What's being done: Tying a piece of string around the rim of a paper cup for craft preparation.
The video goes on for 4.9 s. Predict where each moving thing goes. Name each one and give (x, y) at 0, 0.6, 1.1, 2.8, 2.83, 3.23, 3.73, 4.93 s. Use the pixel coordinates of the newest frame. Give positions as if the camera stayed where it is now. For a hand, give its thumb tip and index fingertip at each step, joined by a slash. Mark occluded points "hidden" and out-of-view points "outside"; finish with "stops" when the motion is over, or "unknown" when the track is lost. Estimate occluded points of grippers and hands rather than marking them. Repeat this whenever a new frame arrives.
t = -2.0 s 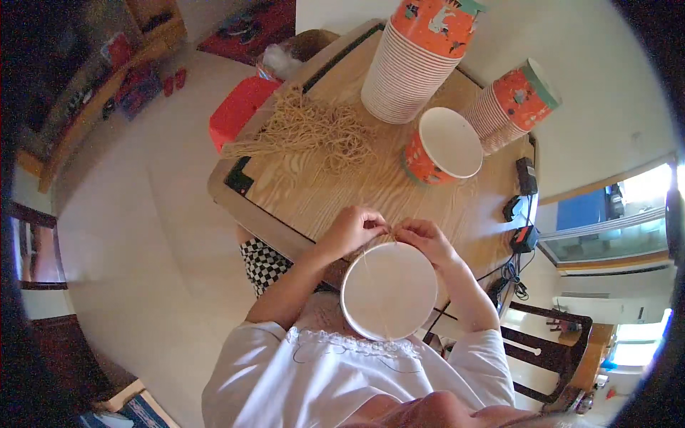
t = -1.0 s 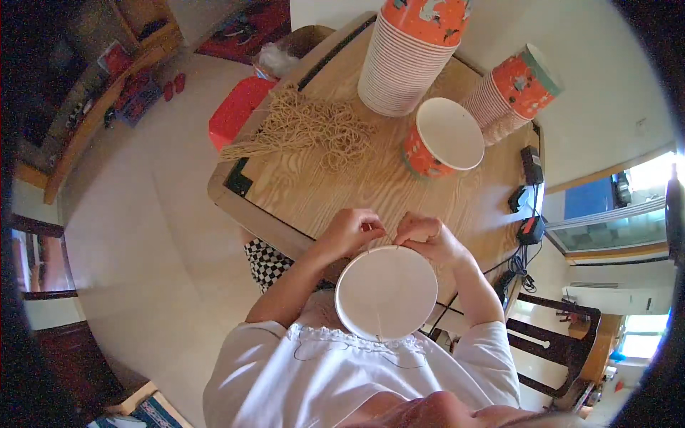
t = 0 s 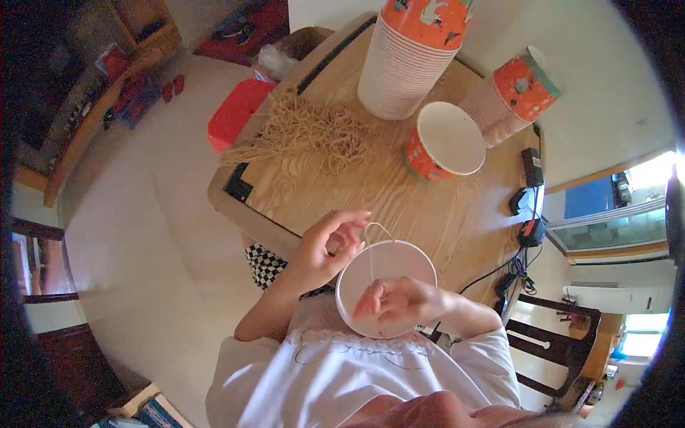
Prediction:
orange patterned paper cup: (386, 287) (380, 241) (386, 244) (553, 67) (550, 67) (532, 77) stops
piece of tan twine: (372, 227) (411, 235) (411, 255) hidden hidden hidden hidden hidden
left hand: (361, 248)/(364, 214) (331, 249)/(344, 226) (338, 258)/(358, 239) (361, 246)/(367, 238) stops
right hand: (382, 323)/(373, 311) (432, 237)/(430, 227) (424, 252)/(427, 247) (580, 88)/(583, 63) (577, 87)/(580, 63) (557, 97)/(559, 74) (551, 102)/(552, 77) (522, 118)/(526, 114)

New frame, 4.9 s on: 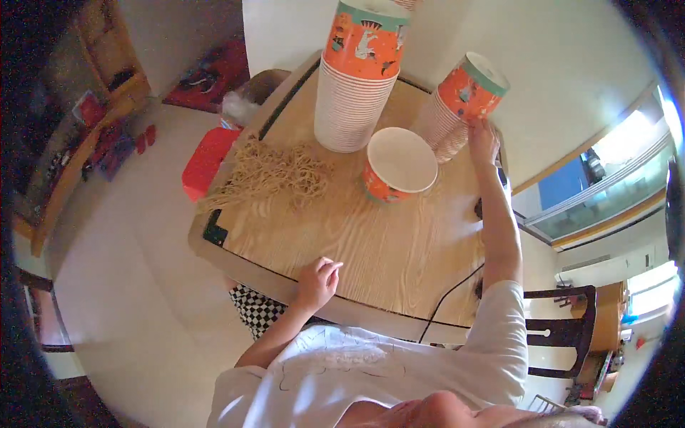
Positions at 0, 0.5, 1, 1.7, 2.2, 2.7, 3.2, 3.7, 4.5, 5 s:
orange patterned paper cup: (399, 165) (399, 165) (399, 165) (393, 174) (368, 244) stops
piece of tan twine: hidden hidden hidden hidden hidden hidden (291, 170) (271, 148) (343, 261) (351, 272)
left hand: (337, 271)/(340, 265) (337, 273)/(340, 266) (336, 272)/(339, 266) (333, 269)/(336, 262) (296, 202)/(294, 195) (300, 157)/(296, 159) (295, 164)/(290, 165) (177, 133)/(189, 114) (336, 266)/(332, 259) (354, 269)/(354, 263)
right hand: (473, 125)/(476, 121) (473, 124)/(476, 119) (472, 133)/(471, 124) (389, 206)/(387, 197) (385, 279)/(383, 244) (435, 238)/(439, 215) (443, 238)/(447, 218) (429, 243)/(436, 224) (395, 268)/(399, 254) (382, 274)/(379, 260)

